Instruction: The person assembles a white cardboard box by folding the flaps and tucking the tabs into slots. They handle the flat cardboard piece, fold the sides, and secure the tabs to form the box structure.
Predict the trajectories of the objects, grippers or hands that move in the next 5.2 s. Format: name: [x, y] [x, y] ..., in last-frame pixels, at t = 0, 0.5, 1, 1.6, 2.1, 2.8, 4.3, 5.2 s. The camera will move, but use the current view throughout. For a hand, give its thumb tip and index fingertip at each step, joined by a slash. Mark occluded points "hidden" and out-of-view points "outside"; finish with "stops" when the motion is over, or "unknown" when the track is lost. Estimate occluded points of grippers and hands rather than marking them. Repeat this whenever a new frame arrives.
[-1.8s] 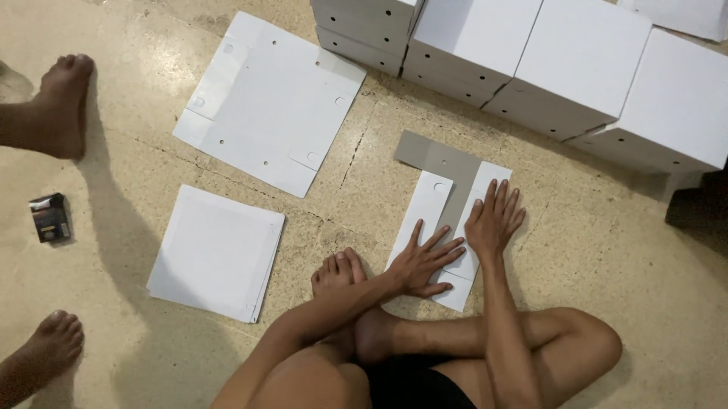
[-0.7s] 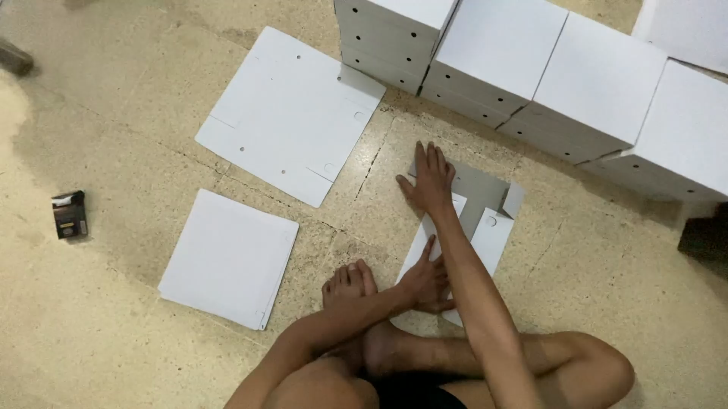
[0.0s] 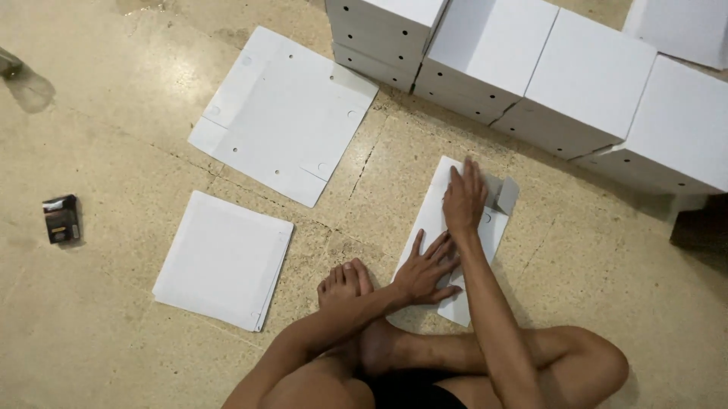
left hand: [459, 289]/[464, 257] [444, 277]/[435, 257] [433, 254]/[425, 237] [455, 219]/[447, 184] [459, 199]/[454, 175] [458, 203]/[450, 173] [442, 252]/[440, 226] [467, 301]/[473, 266]
right hand: [450, 188]/[452, 169] [436, 204]/[439, 184] [420, 237]/[425, 213] [407, 247]/[419, 230] [410, 246]/[425, 228] [412, 246]/[425, 229] [442, 276]/[447, 256] [450, 314]/[472, 279]

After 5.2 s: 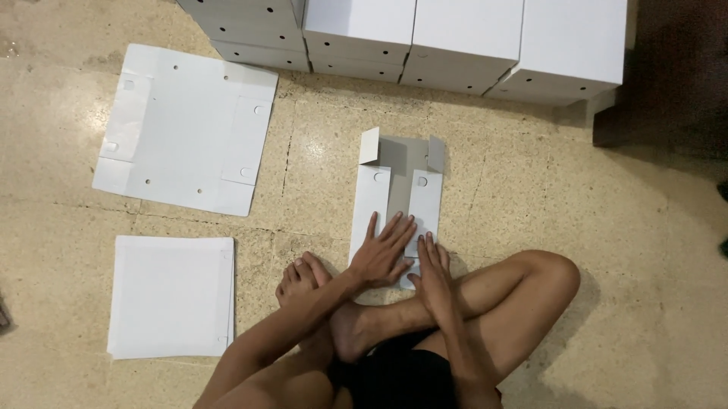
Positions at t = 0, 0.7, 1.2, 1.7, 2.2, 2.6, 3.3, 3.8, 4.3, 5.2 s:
left hand: [417, 261]/[417, 226] [416, 272]/[424, 234] [415, 270]/[423, 233] [415, 269]/[424, 232] [402, 226]/[381, 195] [370, 182]/[352, 139] [364, 122]/[369, 113] [361, 132]/[366, 133] [355, 166]/[361, 147] [353, 160]/[359, 149]
right hand: [409, 278]/[421, 239] [418, 191]/[432, 175] [410, 161]/[435, 144] [405, 170]/[434, 156] [401, 154]/[431, 136] [426, 170]/[437, 143] [414, 139]/[428, 125] [423, 138]/[440, 123] [434, 168]/[445, 143] [435, 176]/[430, 157]

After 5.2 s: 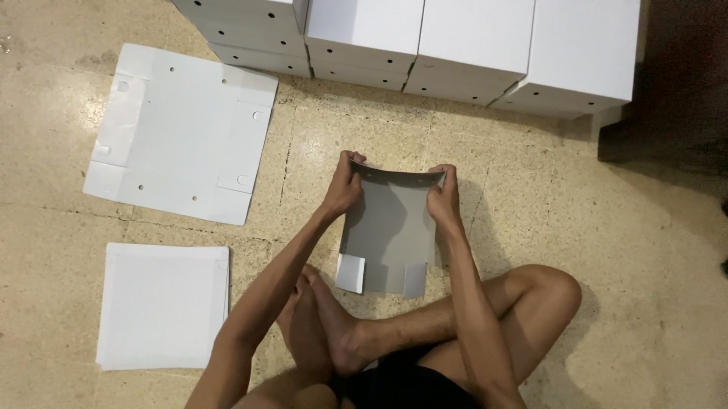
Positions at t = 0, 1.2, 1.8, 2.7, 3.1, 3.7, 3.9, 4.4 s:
white cardboard box with grey inside: [390, 227] [381, 236] [383, 237] [384, 238] [386, 234] [373, 221] [381, 233] [406, 220]
left hand: [355, 172]/[360, 160] [435, 199]/[435, 188] [433, 198]/[438, 193] [436, 203]/[439, 192] [442, 216]/[447, 196] [435, 249]/[439, 243] [436, 274]/[437, 271] [400, 285]/[397, 283]
right hand: [438, 190]/[433, 170] [438, 184]/[427, 175] [447, 198]/[442, 205] [441, 198]/[438, 207] [440, 195]/[441, 200] [449, 240]/[448, 245] [463, 253]/[458, 258] [471, 238]/[494, 219]

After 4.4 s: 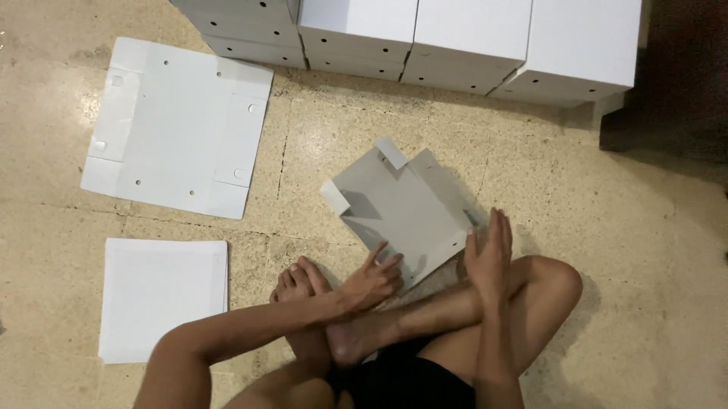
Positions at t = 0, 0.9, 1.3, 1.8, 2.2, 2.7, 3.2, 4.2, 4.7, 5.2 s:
white cardboard box with grey inside: [404, 214] [379, 226] [382, 228] [381, 220] [378, 217] [376, 211] [376, 209] [372, 207] [371, 210] [382, 227]
left hand: [399, 279]/[396, 277] [325, 271]/[319, 278] [326, 272]/[318, 281] [343, 273]/[347, 254] [411, 290]/[415, 274] [403, 279]/[406, 269] [405, 279]/[407, 267] [403, 280]/[407, 263] [375, 262]/[373, 236] [329, 279]/[320, 279]
right hand: [469, 231]/[492, 212] [424, 281]/[432, 293] [421, 279]/[430, 294] [424, 263]/[427, 265] [424, 257]/[422, 264] [422, 269]/[417, 279] [419, 269]/[416, 279] [413, 268]/[409, 274] [401, 267]/[408, 280] [419, 276]/[425, 292]

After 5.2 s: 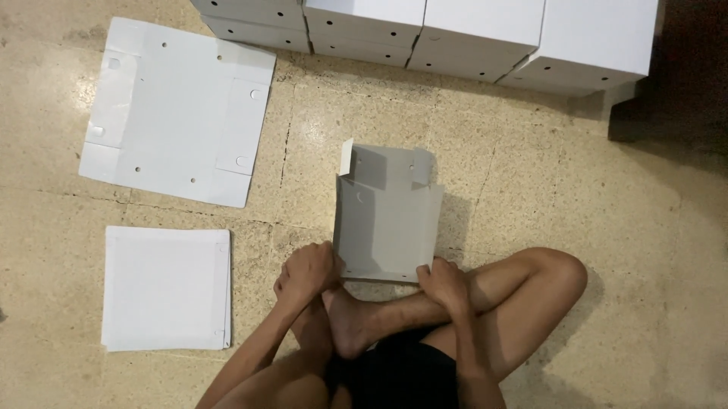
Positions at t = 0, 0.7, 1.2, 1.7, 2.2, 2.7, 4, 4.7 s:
left hand: [333, 267]/[324, 267] [338, 262]/[325, 264] [333, 259]/[325, 268] [331, 260]/[323, 270] [346, 150]/[345, 138] [348, 166]/[353, 170] [348, 196]/[357, 174] [347, 191]/[358, 174]
right hand: [424, 265]/[429, 281] [425, 263]/[432, 280] [427, 267]/[438, 277] [425, 264]/[437, 273] [441, 163]/[449, 158] [428, 168]/[426, 163] [436, 206]/[428, 182] [436, 207]/[427, 183]

